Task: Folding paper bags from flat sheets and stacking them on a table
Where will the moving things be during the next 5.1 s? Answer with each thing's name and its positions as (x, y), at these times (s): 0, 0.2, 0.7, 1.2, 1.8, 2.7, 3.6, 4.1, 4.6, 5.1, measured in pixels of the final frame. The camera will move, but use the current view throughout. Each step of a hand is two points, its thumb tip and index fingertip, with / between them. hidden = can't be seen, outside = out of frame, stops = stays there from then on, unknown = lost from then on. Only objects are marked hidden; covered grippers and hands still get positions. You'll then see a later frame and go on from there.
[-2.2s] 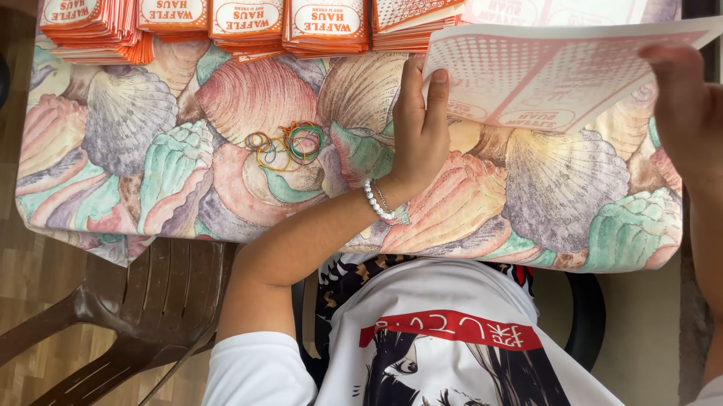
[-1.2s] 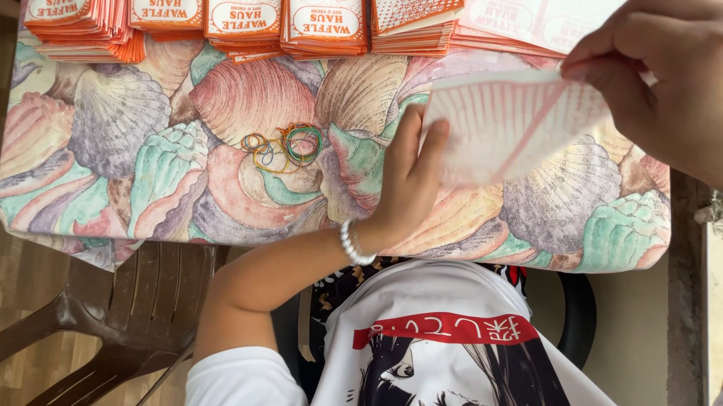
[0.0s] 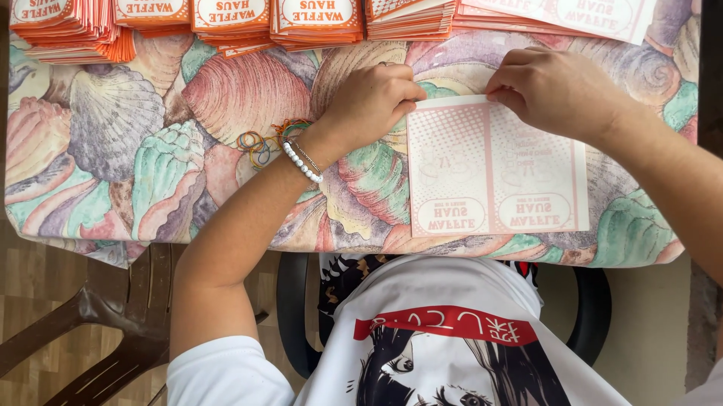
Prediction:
left hand: (416, 105)/(423, 100) (416, 105)/(419, 105) (420, 109)/(427, 108) (417, 116)/(406, 129) (416, 111)/(410, 121) (424, 119)/(439, 114) (439, 144)/(457, 104) (445, 144)/(466, 104) (451, 134)/(466, 108) (458, 133)/(489, 99)
right hand: (495, 90)/(491, 90) (505, 99)/(500, 97) (520, 110)/(501, 104) (525, 113)/(478, 105) (520, 112)/(461, 107) (510, 112)/(455, 104) (506, 112)/(500, 103) (525, 106)/(520, 103) (533, 102)/(536, 105) (566, 99)/(584, 112)

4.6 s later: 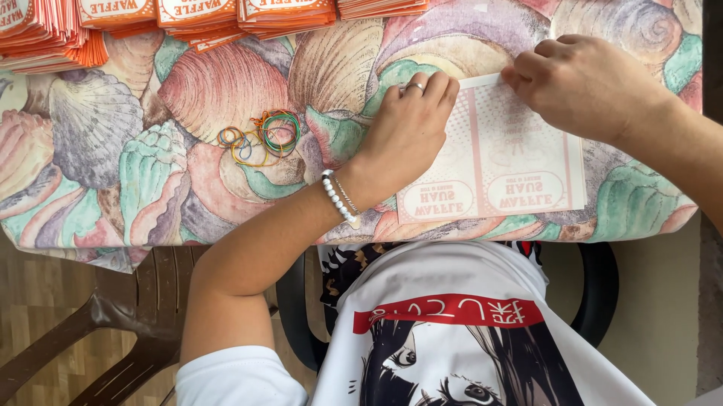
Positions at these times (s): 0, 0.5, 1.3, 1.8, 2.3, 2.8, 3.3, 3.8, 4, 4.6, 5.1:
white and pink Waffle Haus printed paper sheet: (485, 147) (480, 144) (485, 144) (484, 144) (483, 144) (485, 142) (486, 141) (483, 142) (485, 142) (527, 19) (497, 47)
left hand: (435, 116)/(448, 87) (443, 114)/(473, 75) (469, 115)/(502, 71) (470, 114)/(485, 82) (474, 120)/(490, 73) (471, 112)/(475, 102) (472, 111)/(479, 96) (486, 82)/(494, 89) (499, 81)/(507, 56) (404, 49)/(398, 50) (361, 84)/(378, 106)
right hand: (519, 74)/(523, 77) (556, 67)/(576, 80) (548, 72)/(561, 76) (544, 74)/(565, 85) (548, 69)/(568, 78) (553, 64)/(574, 82) (562, 70)/(534, 69) (658, 57)/(598, 41) (662, 50)/(640, 5) (584, 33)/outside (523, 34)/outside

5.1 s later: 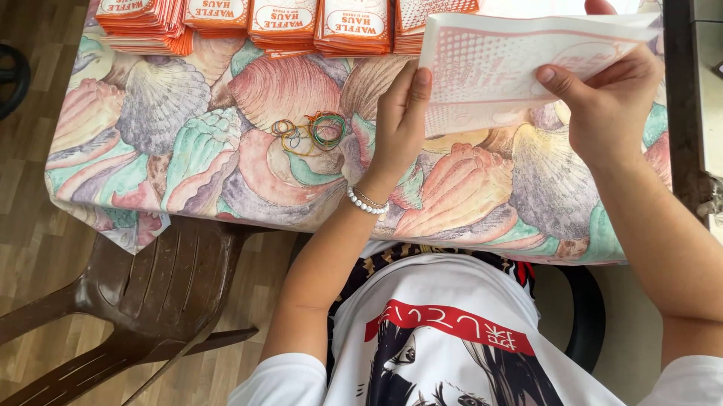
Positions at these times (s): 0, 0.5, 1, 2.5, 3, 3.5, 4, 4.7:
white and pink Waffle Haus printed paper sheet: (522, 70) (521, 71) (509, 76) (516, 93) (526, 91) (519, 105) (517, 115) (539, 121)
left hand: (425, 75)/(429, 98) (426, 77)/(430, 100) (420, 80)/(430, 97) (414, 84)/(416, 74) (443, 55)/(434, 45) (426, 50)/(430, 70) (440, 81)/(440, 99) (473, 103)/(473, 93)
right hand: (538, 69)/(580, 15) (546, 51)/(562, 35) (524, 76)/(556, 54) (536, 82)/(561, 78) (547, 86)/(578, 98) (548, 88)/(577, 88) (545, 114)/(571, 120) (550, 122)/(573, 119)

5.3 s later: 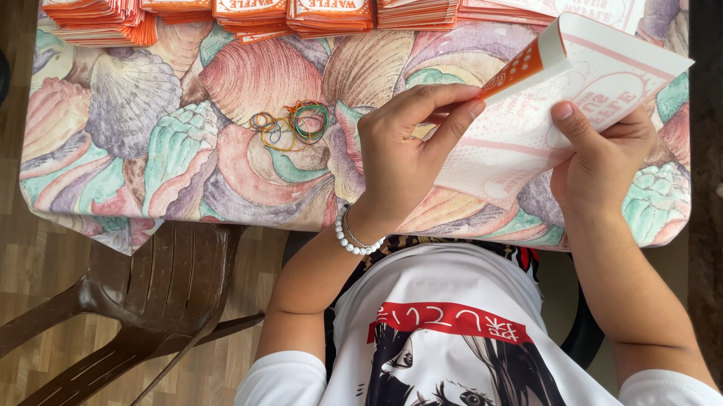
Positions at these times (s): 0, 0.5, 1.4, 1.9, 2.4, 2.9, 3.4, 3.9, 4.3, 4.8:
white and pink Waffle Haus printed paper sheet: (542, 111) (541, 113) (535, 122) (505, 135) (454, 165) (459, 164) (457, 156) (458, 150) stops
left hand: (475, 104)/(475, 93) (451, 75)/(450, 62) (443, 67)/(441, 75) (460, 88)/(438, 99) (466, 109)/(461, 109) (400, 105)/(402, 117) (395, 101)/(393, 110) (386, 103)/(384, 111) (386, 102)/(384, 113) (395, 102)/(388, 112)
right hand: (556, 104)/(585, 91) (567, 111)/(594, 114) (565, 108)/(592, 107) (576, 156)/(606, 102) (511, 95)/(510, 82) (511, 97)/(508, 89) (520, 88)/(514, 87) (478, 127)/(477, 82) (434, 188)/(424, 155) (436, 186)/(425, 154)

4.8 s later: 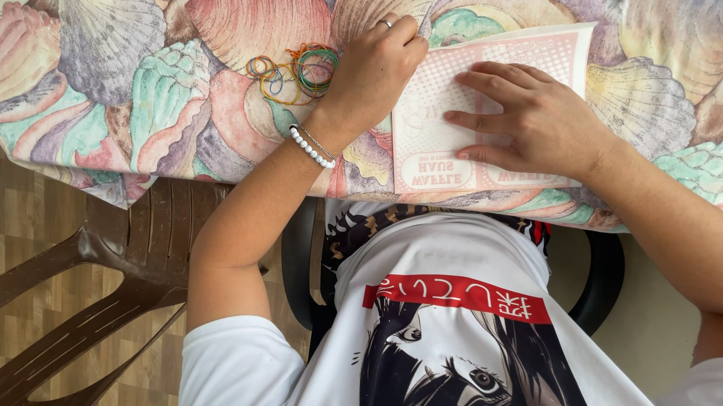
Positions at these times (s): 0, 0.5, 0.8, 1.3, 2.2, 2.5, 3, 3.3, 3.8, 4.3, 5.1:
white and pink Waffle Haus printed paper sheet: (488, 112) (490, 109) (493, 111) (488, 119) (484, 119) (485, 118) (486, 116) (484, 114) (482, 114) (484, 118) outside
left hand: (418, 52)/(409, 64) (434, 73)/(429, 52) (433, 62)/(456, 36) (431, 75)/(461, 40) (437, 80)/(467, 40) (441, 80)/(475, 41) (450, 74)/(480, 38) (472, 68)/(506, 38) (484, 57)/(497, 46) (518, 46)/(517, 33) outside
right hand: (459, 156)/(449, 118) (459, 152)/(452, 114) (462, 153)/(452, 115) (512, 83)/(511, 56) (552, 42)/(566, 55) (555, 42)/(543, 40) (543, 38)/(568, 53) (557, 37)/(578, 47) (627, 31)/(594, 38) outside outside

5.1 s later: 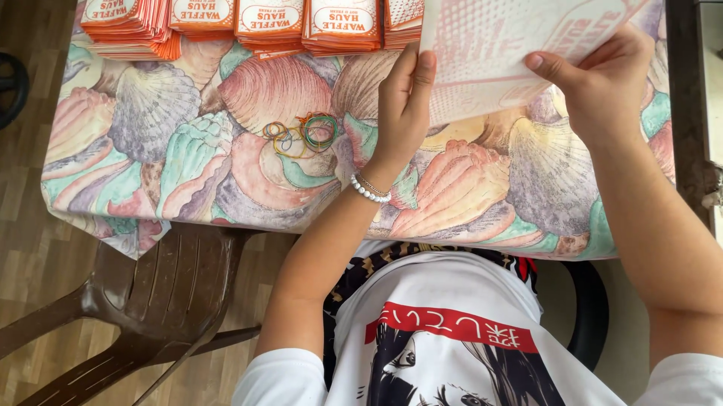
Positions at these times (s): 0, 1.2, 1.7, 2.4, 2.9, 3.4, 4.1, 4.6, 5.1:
white and pink Waffle Haus printed paper sheet: (520, 47) (500, 58) (464, 90) (486, 63) (498, 59) (482, 156) (485, 160) stops
left hand: (429, 58)/(436, 77) (423, 61)/(436, 76) (427, 67)/(443, 68) (407, 65)/(417, 82) (416, 76)/(418, 108) (429, 118)/(414, 147) (433, 134)/(430, 102) (434, 134)/(429, 100) (432, 134)/(427, 95)

